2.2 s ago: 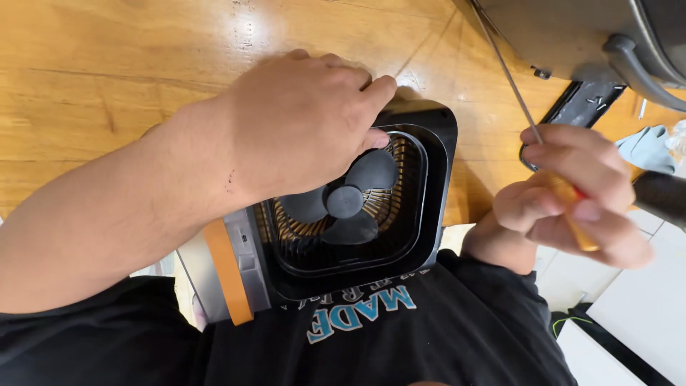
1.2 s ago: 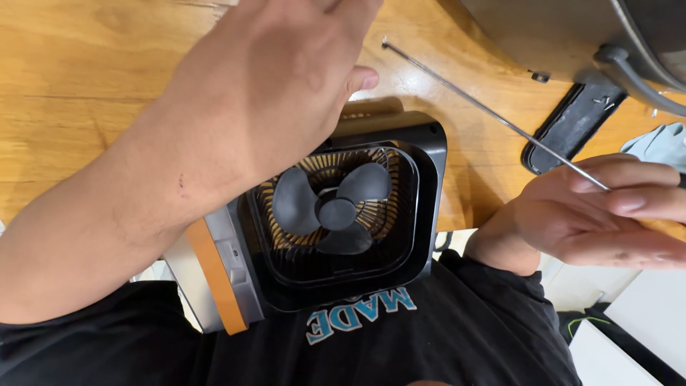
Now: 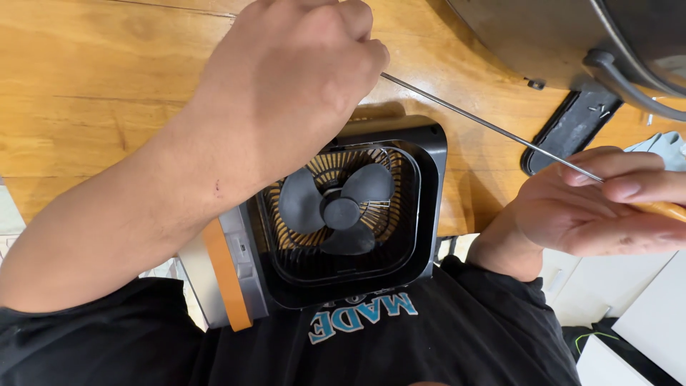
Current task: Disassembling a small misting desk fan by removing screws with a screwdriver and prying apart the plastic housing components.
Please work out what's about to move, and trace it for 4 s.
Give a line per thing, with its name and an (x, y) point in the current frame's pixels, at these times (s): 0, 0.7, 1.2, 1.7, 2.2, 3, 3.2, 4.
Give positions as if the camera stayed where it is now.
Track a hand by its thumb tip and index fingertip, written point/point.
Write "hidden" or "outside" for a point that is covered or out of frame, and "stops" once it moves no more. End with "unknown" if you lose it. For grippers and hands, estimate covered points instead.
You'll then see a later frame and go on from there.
black misting desk fan with orange strap: (323, 219) (323, 219) (323, 219) (323, 219) (323, 219) (337, 222) (341, 227) (325, 217)
long screwdriver with orange handle: (557, 159) (557, 156) (561, 160) (561, 164) (647, 123) (639, 171) (637, 173) (659, 204)
left hand: (318, 89)/(303, 92) (302, 59)/(308, 82) (306, 60)/(319, 89) (340, 52)/(323, 87) (399, 115)/(404, 117) (414, 111)/(426, 140) (443, 128)/(447, 139) (297, 166)/(352, 122)
right hand: (659, 231)/(641, 195) (668, 223)/(629, 196) (669, 226)/(683, 189) (672, 239)/(663, 204) (683, 247)/(668, 227) (672, 224)/(663, 211) (669, 227)/(661, 213) outside/(656, 270)

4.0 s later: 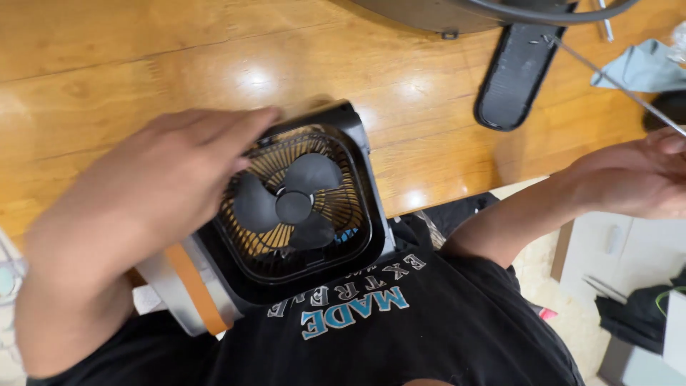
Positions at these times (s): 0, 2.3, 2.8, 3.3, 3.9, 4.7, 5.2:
long screwdriver with orange handle: (646, 105) hidden (484, 126) (466, 126) (458, 128) (450, 127) (565, 85)
small silver screw: (547, 39) hidden (289, 97) (265, 113) (265, 116) (262, 115) hidden
left hand: (220, 171)/(260, 117) (254, 130)/(264, 103) (259, 126)/(258, 100) (260, 128)/(262, 104) (261, 127)/(260, 108) (260, 125)/(264, 107) (256, 124)/(262, 115)

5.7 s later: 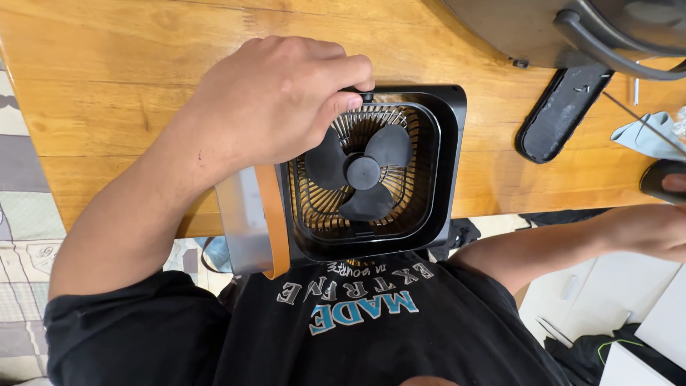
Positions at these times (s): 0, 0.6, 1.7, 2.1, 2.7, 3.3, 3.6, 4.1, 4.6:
long screwdriver with orange handle: (656, 132) (669, 129) hidden (611, 132) (558, 133) (549, 109) stops
small silver screw: hidden hidden hidden (447, 53) (360, 70) hidden hidden hidden hidden
left hand: (346, 94)/(345, 94) (350, 98)/(335, 108) (351, 97)/(346, 99) (362, 98)/(362, 73) (362, 72)/(355, 78) (318, 14)/(341, 1) (235, 48)/(244, 72) (270, 87)/(284, 98) (245, 85)/(290, 87)
right hand: outside/(684, 192) outside/(662, 214) unknown

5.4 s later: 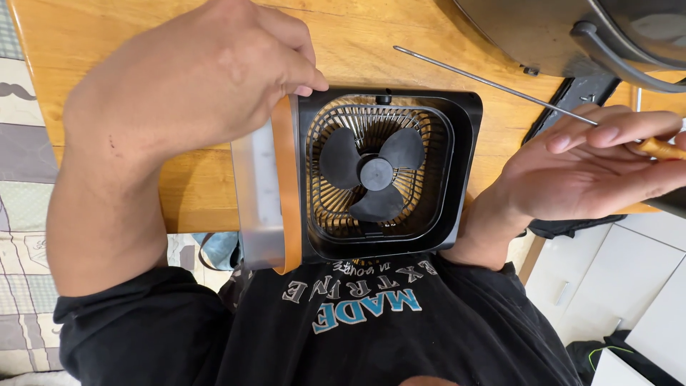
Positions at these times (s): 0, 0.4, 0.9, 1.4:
black misting desk fan with orange strap: (357, 175) (356, 176) (344, 145) (332, 116)
long screwdriver with orange handle: (560, 110) (564, 114) (613, 200) (651, 160)
left hand: (288, 79)/(312, 93) (326, 112)/(313, 99) unknown
right hand: (683, 175)/(669, 122) (683, 183)/(674, 129) (684, 297)/(634, 260) outside/(650, 192)

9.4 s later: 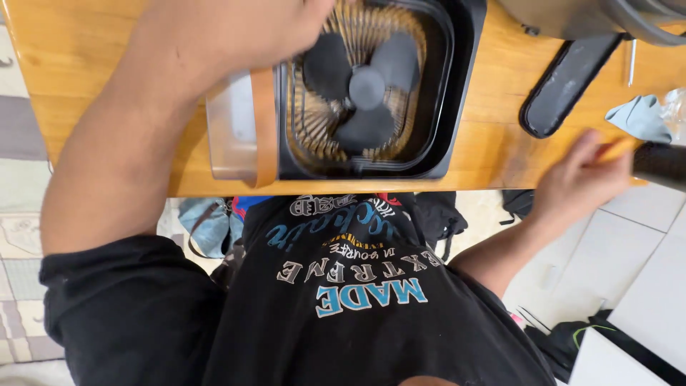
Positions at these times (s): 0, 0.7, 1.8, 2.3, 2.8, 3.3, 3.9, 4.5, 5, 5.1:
black misting desk fan with orange strap: hidden (348, 123) (348, 123) (320, 139) (323, 133) (326, 129) (324, 126) (324, 128) (329, 132) (330, 132)
long screwdriver with orange handle: (615, 150) (593, 133) (467, 35) (426, 39) (454, 60) (453, 50) (453, 44) (440, 33) (451, 23) (450, 21)
black oblong plastic tank lid: (567, 84) (562, 93) outside outside (336, 16) (334, 14) (336, 8) (331, 9) (337, 14) (338, 12)
right hand: (585, 133)/(584, 158) (526, 142)/(577, 148) (455, 1)/(489, 26) (414, 16)/(438, 30) (458, 53)/(450, 49) (439, 36)/(441, 45) (439, 43)/(449, 46) (440, 60)/(441, 42) (430, 45)/(447, 36) (433, 45)/(449, 36)

